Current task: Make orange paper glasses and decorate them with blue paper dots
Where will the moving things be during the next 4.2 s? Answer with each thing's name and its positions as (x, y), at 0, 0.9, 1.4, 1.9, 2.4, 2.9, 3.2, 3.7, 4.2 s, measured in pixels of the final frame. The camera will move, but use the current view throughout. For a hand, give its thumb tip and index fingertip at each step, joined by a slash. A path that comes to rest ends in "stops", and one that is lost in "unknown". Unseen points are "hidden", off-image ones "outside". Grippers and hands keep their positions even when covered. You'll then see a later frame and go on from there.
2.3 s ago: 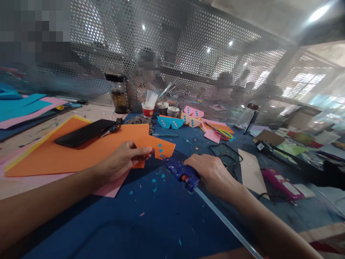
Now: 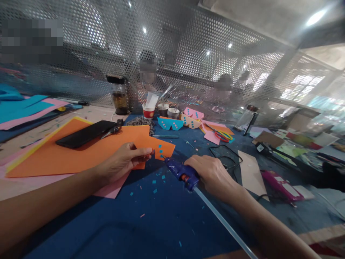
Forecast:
blue hot glue gun: (182, 173) (182, 173) (182, 173) (182, 171) (181, 172) (182, 171) (183, 170) (198, 141) (192, 137)
right hand: (190, 169)/(187, 170) (189, 169)/(186, 171) (190, 170)/(187, 170) (192, 169)/(187, 170) (189, 171)/(184, 171) (192, 170)/(187, 170) (192, 170)/(186, 168) (186, 148)/(189, 150) (175, 146)/(180, 150)

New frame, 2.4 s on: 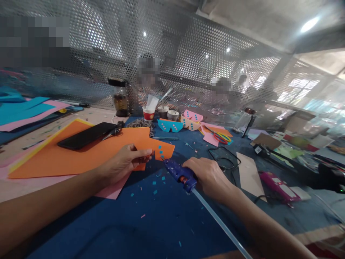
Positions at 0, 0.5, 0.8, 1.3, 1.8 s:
blue hot glue gun: (181, 173) (181, 172) (182, 171) (197, 143) (192, 139)
right hand: (189, 172)/(184, 172) (192, 171)/(186, 171) (192, 172)/(185, 169) (185, 149)/(188, 151) (175, 147)/(180, 151)

